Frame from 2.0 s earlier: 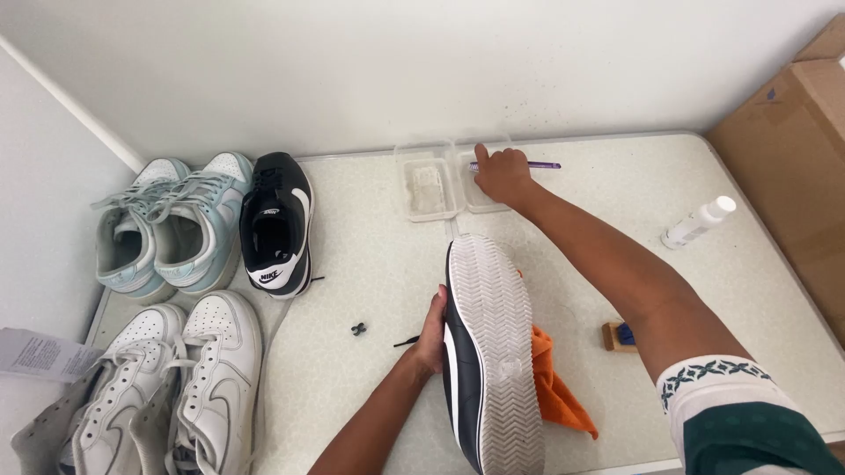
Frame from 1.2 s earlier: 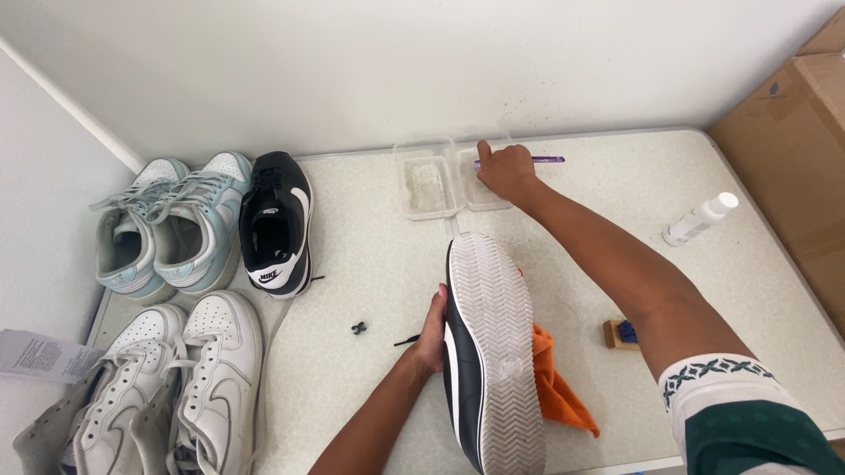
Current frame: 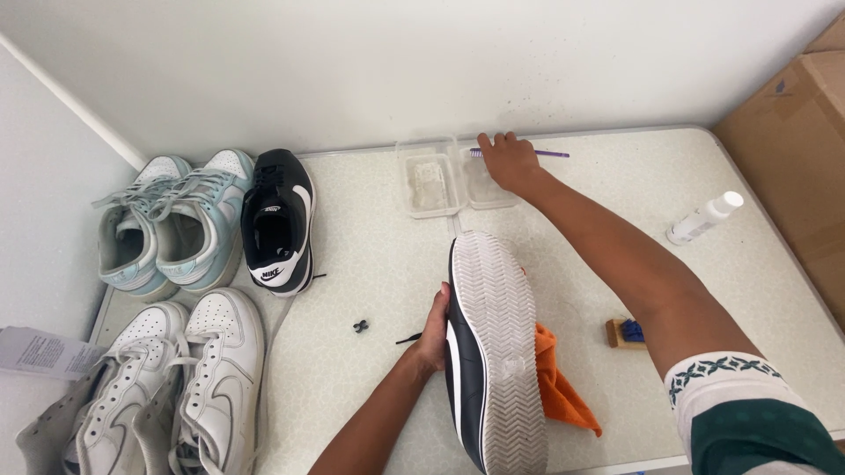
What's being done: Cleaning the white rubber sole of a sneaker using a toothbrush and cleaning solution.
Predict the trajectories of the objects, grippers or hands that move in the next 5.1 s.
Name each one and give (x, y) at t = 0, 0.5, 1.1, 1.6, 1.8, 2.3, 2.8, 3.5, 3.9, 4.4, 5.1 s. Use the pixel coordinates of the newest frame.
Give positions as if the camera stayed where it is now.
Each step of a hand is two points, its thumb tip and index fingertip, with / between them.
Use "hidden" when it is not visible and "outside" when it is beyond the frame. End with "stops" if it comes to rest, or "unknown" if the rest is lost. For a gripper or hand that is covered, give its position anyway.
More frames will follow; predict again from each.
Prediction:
black sneaker with white sole: (496, 351) (493, 348) (492, 347) (488, 341) stops
purple toothbrush: (519, 153) (527, 144) (514, 150) (512, 152) (514, 154) (515, 157) (519, 154) (544, 167) (553, 168) (561, 201) (575, 204)
left hand: (447, 278)/(488, 294) (445, 278)/(486, 293) (439, 284)/(487, 296) (437, 284)/(486, 291) (438, 283)/(487, 291) (433, 282)/(485, 295) (437, 281)/(489, 294) (427, 267)/(474, 274) (429, 266)/(475, 273) (429, 266)/(474, 274) (425, 278)/(478, 275)
right hand: (491, 168)/(488, 145) (495, 157)/(493, 148) (483, 166)/(503, 174) (481, 168)/(482, 157) (467, 179)/(490, 157) (479, 171)/(484, 153) (480, 167)/(486, 144) (523, 171)/(513, 163) (548, 168)/(539, 152) (546, 195)/(535, 184) (555, 196)/(543, 189)

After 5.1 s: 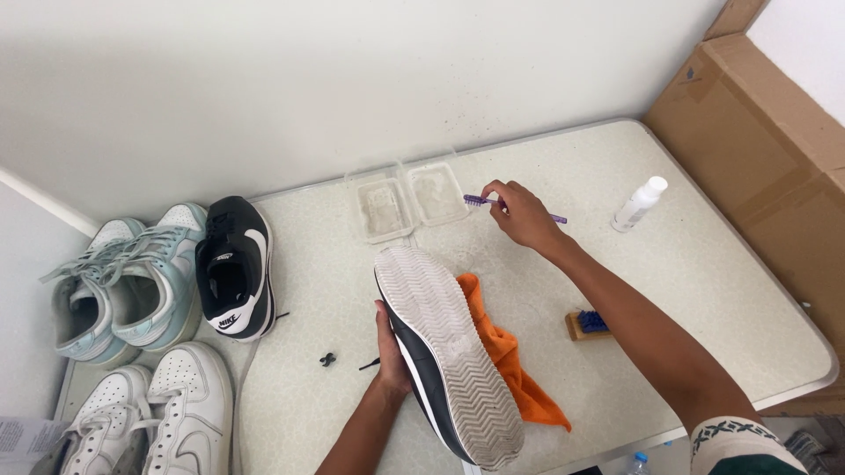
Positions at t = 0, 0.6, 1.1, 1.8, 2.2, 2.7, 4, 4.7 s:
purple toothbrush: (515, 210) (512, 214) (464, 268) (462, 276) (461, 276) (461, 277) (463, 275) (470, 267)
right hand: (495, 205)/(484, 199) (494, 211)/(482, 204) (455, 262)/(443, 249) (455, 276)/(447, 256) (455, 276)/(448, 256) (455, 276)/(448, 256) (456, 273)/(449, 253) (465, 265)/(457, 248)

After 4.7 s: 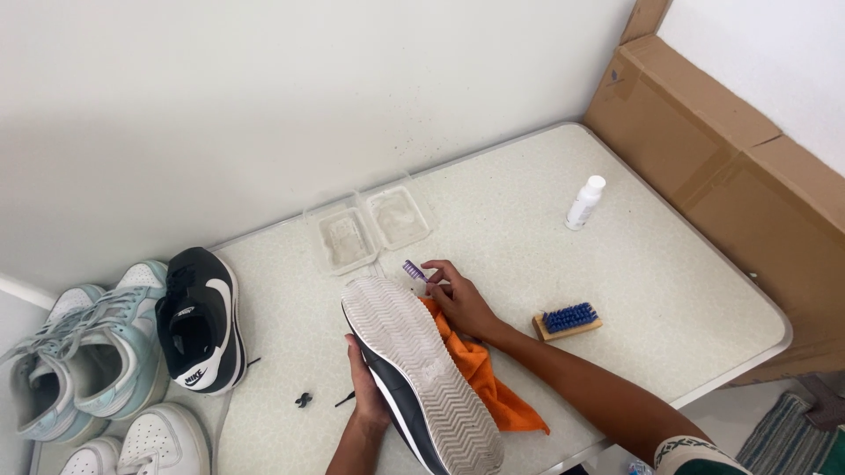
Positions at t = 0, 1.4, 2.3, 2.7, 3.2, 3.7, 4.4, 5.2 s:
black sneaker with white sole: (417, 377) (392, 355) (363, 274) (364, 283) (366, 284) (369, 286) (371, 298) (363, 292)
purple toothbrush: (436, 286) (451, 255) (444, 255) (439, 278) (431, 286) (440, 275) (445, 263) (446, 258)
left hand: (346, 337)/(393, 318) (329, 349)/(372, 324) (353, 303)/(326, 240) (357, 316)/(333, 250) (362, 317)/(343, 254) (373, 328)/(351, 256) (367, 345)/(331, 257) (363, 339)/(318, 254)
right hand: (430, 285)/(421, 269) (450, 261)/(441, 247) (434, 225)/(435, 230) (426, 243)/(447, 269) (419, 249)/(436, 273) (433, 237)/(439, 266) (439, 239)/(446, 264) (444, 226)/(456, 253)

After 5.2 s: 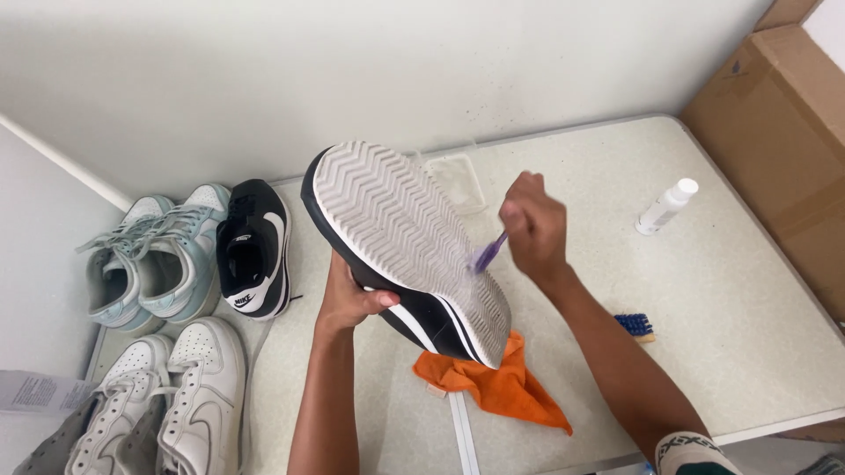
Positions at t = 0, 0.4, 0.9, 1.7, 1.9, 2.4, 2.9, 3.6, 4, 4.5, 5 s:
black sneaker with white sole: (409, 253) (405, 249) (396, 253) (393, 250) (400, 250) (395, 256) (393, 251) (400, 253) (410, 262) (404, 261) (366, 251)
purple toothbrush: (503, 236) (495, 246) (494, 253) (499, 241) (490, 263) (488, 275) (484, 282) (503, 250) (501, 260) (497, 266) (572, 184)
left hand: (402, 300)/(371, 206) (401, 296)/(374, 206) (393, 304)/(371, 216) (390, 300)/(364, 210) (397, 298)/(369, 206) (390, 305)/(365, 214) (390, 304)/(369, 217) (401, 309)/(386, 235) (412, 325)/(398, 244) (407, 323)/(395, 247) (365, 301)/(389, 251)
right hand: (509, 203)/(513, 233) (499, 211)/(502, 239) (495, 219)/(501, 248) (505, 206)/(506, 238) (497, 233)/(498, 255) (495, 244)/(496, 267) (484, 246)/(493, 272) (511, 213)/(510, 247) (508, 225)/(506, 254) (502, 230)/(499, 259) (593, 171)/(563, 210)

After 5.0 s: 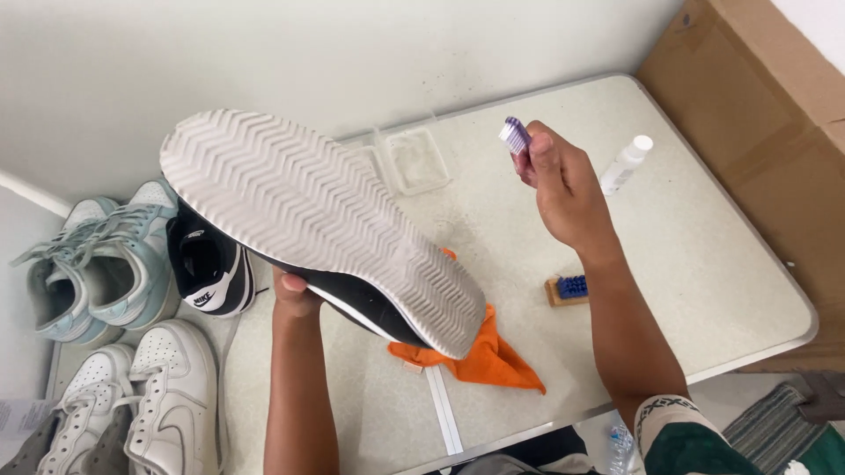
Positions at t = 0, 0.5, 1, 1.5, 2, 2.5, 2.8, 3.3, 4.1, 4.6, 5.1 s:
black sneaker with white sole: (330, 235) (400, 318) (408, 322) (410, 322) (413, 323) (420, 324) stops
purple toothbrush: (527, 148) (522, 213) (547, 217) (546, 220) (538, 218) (485, 144) (446, 136) (447, 147) stops
left hand: (332, 286)/(355, 233) (343, 291)/(398, 283) (356, 291)/(404, 298) (361, 293)/(401, 305) (362, 290)/(402, 304) (372, 286)/(408, 302) (373, 285)/(406, 301) (377, 286)/(395, 293) stops
right hand: (546, 132)/(521, 176) (527, 213)/(518, 216) (531, 227)/(524, 222) (530, 229)/(524, 220) (524, 229)/(523, 221) (448, 162)/(456, 151) (404, 176)/(434, 156) (411, 170)/(432, 163) (414, 171)/(412, 148) (413, 171)/(407, 151) (418, 171)/(404, 152)

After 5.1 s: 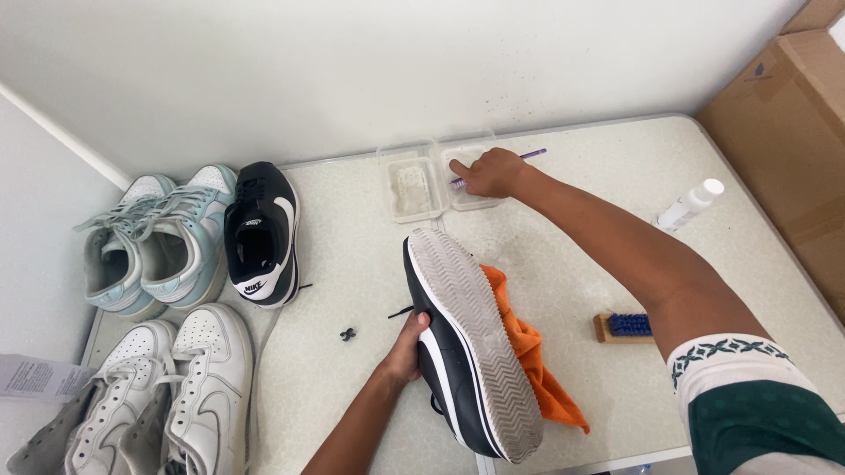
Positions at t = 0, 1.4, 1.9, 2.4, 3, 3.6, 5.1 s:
black sneaker with white sole: (469, 344) (464, 341) (465, 341) (454, 342) (449, 343) (453, 343) (460, 342)
purple toothbrush: (499, 166) (531, 169) (591, 188) (600, 224) (608, 230) stops
small white bottle: (689, 206) (689, 206) (689, 206) (689, 206) (693, 203) (639, 184) (594, 186)
left hand: (432, 301)/(444, 304) (420, 312)/(451, 306) (421, 313)/(450, 306) (412, 317)/(440, 311) (407, 319)/(437, 312) (413, 319)/(441, 304) (418, 318)/(445, 305)
right hand: (470, 186)/(457, 166) (513, 164)/(502, 157) (571, 164)/(565, 161) (583, 219)/(575, 213) (686, 191)/(735, 172) (650, 170)/(629, 202) (601, 194)/(584, 189)

